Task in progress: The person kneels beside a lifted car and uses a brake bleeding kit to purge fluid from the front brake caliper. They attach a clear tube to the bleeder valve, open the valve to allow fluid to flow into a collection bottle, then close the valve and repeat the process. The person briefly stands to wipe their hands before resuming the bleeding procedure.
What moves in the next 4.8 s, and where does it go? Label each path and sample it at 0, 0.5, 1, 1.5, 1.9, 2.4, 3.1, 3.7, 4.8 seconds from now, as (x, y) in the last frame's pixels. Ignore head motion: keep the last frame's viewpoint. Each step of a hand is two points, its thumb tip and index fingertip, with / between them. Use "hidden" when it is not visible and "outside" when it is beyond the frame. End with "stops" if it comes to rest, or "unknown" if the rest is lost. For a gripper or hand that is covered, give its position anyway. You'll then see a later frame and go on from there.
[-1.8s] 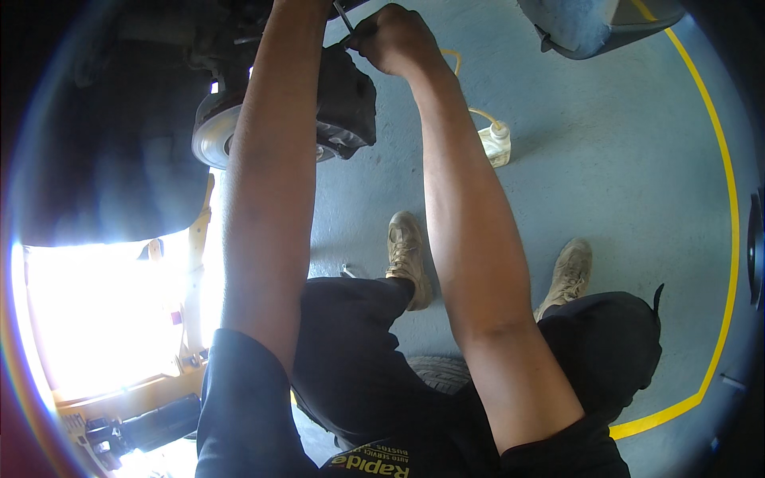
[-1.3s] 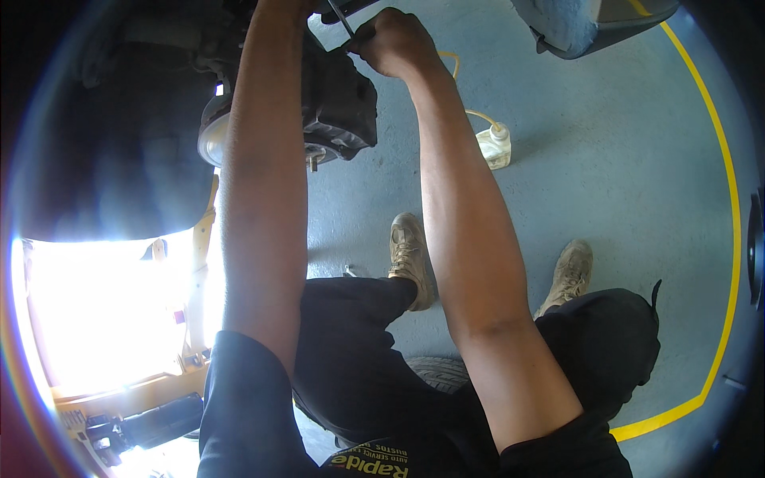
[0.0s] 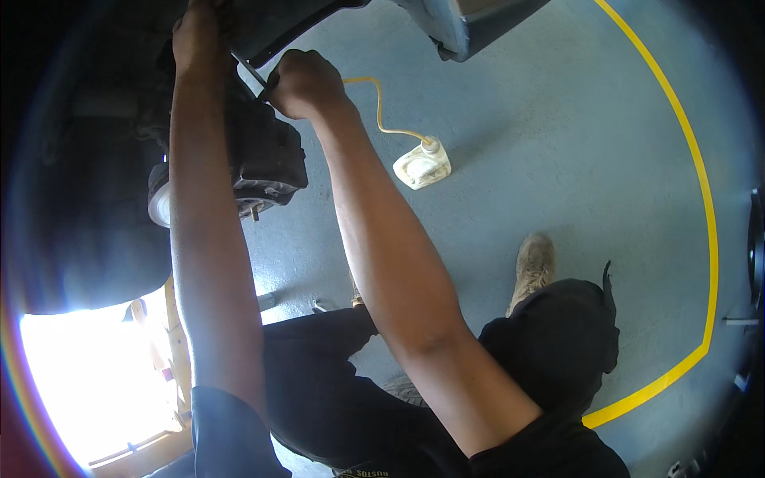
metal wrench: (247, 67) (245, 71) (278, 135) (291, 135) (271, 132) (247, 69) (247, 63) (219, 66) (237, 70)
yellowish clear bleeder tube: (379, 105) (382, 105) (393, 103) (367, 111) (394, 94) (357, 90) (392, 104) (375, 111) (377, 112)
left hand: outside outside (315, 160)/(310, 168) (342, 169)/(336, 153) (301, 166)/(299, 172) outside outside (209, 4)/(201, 2) (217, 5)/(212, 6)
right hand: (277, 88)/(283, 86) (278, 91)/(279, 81) (271, 91)/(264, 92) (271, 93)/(272, 83) (270, 87)/(273, 79) (271, 86)/(276, 87) (267, 89)/(276, 91) (271, 96)/(269, 83) (268, 93)/(269, 68)

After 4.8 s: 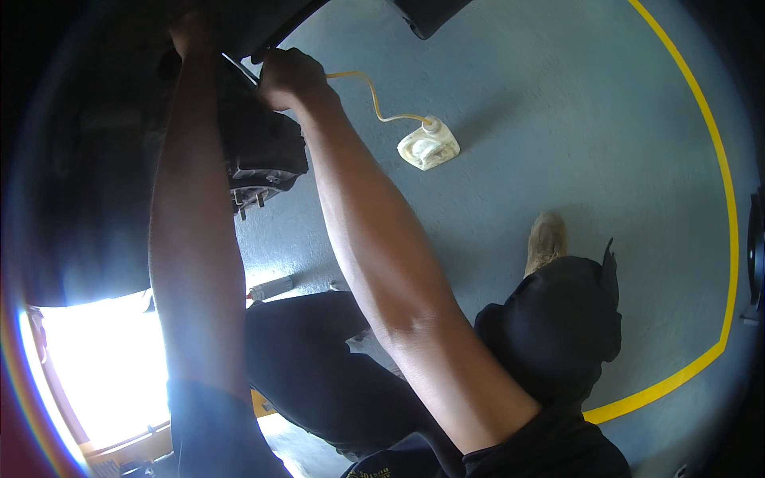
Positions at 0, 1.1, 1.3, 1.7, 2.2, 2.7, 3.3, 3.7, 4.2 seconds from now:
metal wrench: (240, 67) (246, 66) (245, 66) (244, 67) (229, 65) (234, 64) (243, 60) (243, 66) (286, 119)
left hand: (211, 10)/(207, 11) (171, 16)/(184, 11) (177, 11)/(191, 8) (182, 5)/(194, 11) (169, 11)/(181, 10) (176, 3)/outside outside (190, 2)/(206, 3) (346, 171)/(338, 167)
right hand: (266, 88)/(265, 64) (272, 88)/(278, 75) (273, 87)/(277, 74) (273, 87)/(276, 70) (268, 89)/(270, 76) (265, 88)/(268, 67) (270, 79)/(273, 63) (263, 84)/(267, 72) (262, 87)/(266, 77)

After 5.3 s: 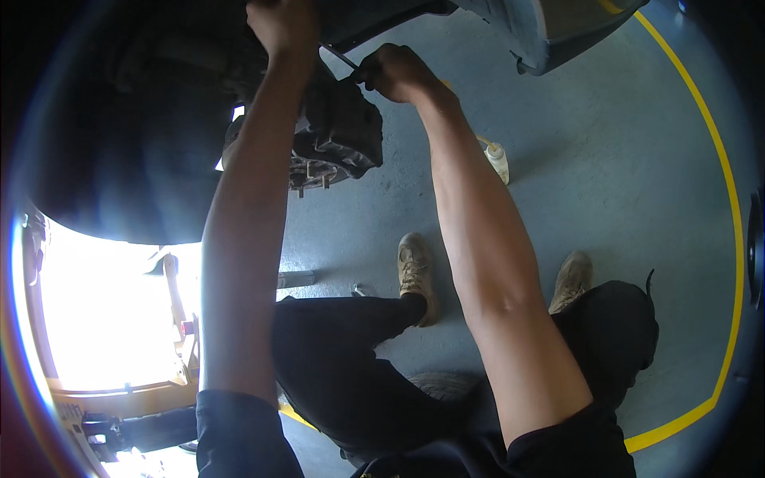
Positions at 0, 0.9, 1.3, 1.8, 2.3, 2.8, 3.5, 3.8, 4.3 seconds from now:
metal wrench: (339, 56) (325, 41) (307, 50) (304, 48) (306, 49) (306, 49) (330, 49) stops
yellowish clear bleeder tube: (449, 87) (445, 98) (459, 107) (453, 112) (460, 110) (455, 110) stops
right hand: (370, 70)/(361, 75) (355, 74)/(360, 79) (359, 81)/(360, 62) (359, 82)/(360, 71) (358, 79)/(363, 63) (354, 81)/(359, 65) (357, 75)/(367, 60) (356, 76)/(368, 66) (364, 73)/(369, 70)

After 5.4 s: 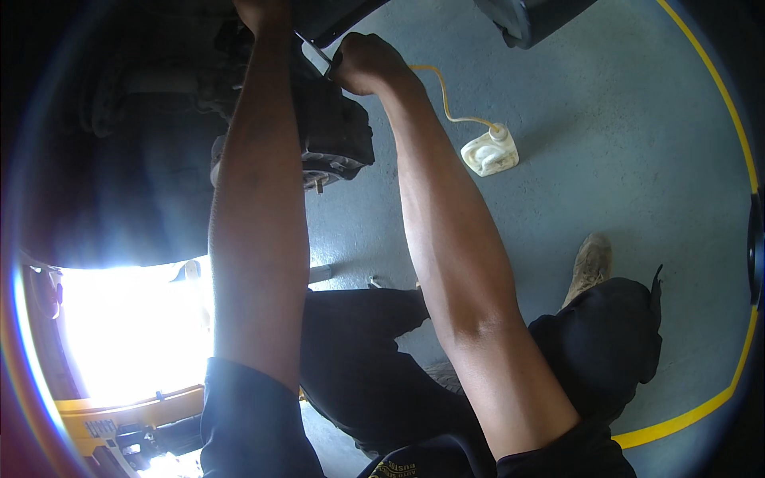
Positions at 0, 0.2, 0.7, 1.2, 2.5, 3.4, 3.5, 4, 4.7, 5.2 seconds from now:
metal wrench: (313, 48) (314, 48) (315, 48) (310, 42) (304, 50) (384, 95) (379, 102) (314, 52) (317, 43) (326, 40)
yellowish clear bleeder tube: (445, 92) (444, 91) (443, 92) (441, 96) (442, 98) (445, 84) (445, 83) (446, 74) (443, 86) (446, 85)
left hand: outside outside outside outside outside (438, 137)/(438, 136) (434, 158)/(431, 154) outside outside (303, 11)/(303, 9)
right hand: (340, 67)/(350, 63) (337, 67)/(350, 64) (335, 66)/(350, 62) (342, 72)/(349, 66) (335, 72)/(337, 70) (343, 65)/(340, 67) (344, 64)/(339, 67) (347, 71)/(339, 74) (341, 73)/(350, 69) (356, 56)/(363, 56)

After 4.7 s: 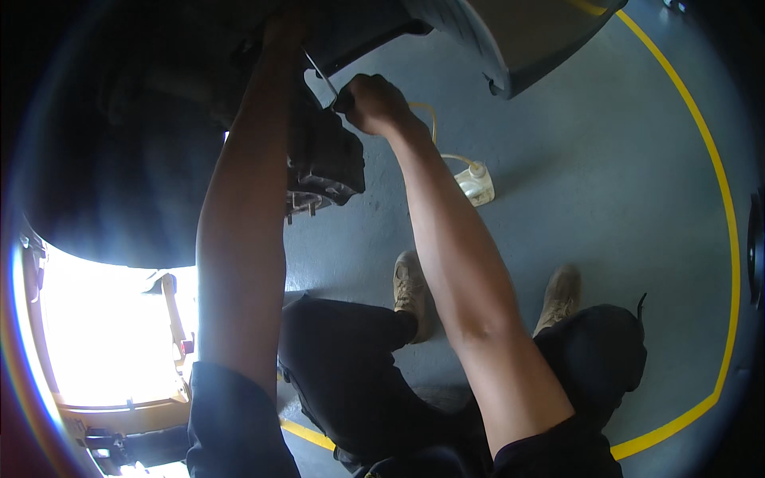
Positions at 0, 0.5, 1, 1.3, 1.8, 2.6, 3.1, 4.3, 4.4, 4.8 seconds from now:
metal wrench: (320, 73) (331, 71) (341, 67) (332, 63) (327, 77) (316, 72) (312, 70) (422, 156) (429, 154) (454, 194)
white plastic collection bottle: (476, 184) (476, 184) (476, 184) (476, 184) (476, 184) (476, 184) (476, 184) (490, 189) (492, 189) (506, 164)
yellowish clear bleeder tube: (433, 125) (435, 125) (492, 147) (499, 151) (455, 158) (431, 123) (452, 167) (470, 149) (462, 143) (530, 211)
left hand: (298, 15)/(297, 12) (315, 41)/(315, 38) (319, 28)/(325, 27) (327, 34)/(330, 42) (329, 89)/(320, 84) outside/(300, 29) outside (459, 149)/(424, 170) (465, 146)/(430, 165) (476, 195)/(457, 205)
right hand: (342, 105)/(350, 102) (358, 91)/(363, 91) (336, 95)/(345, 91) (332, 93)/(339, 94) (339, 102)/(337, 101) (338, 105)/(337, 101) (337, 103)/(338, 99) (452, 181)/(450, 181) (449, 179)/(447, 180) (500, 189)/(500, 190)

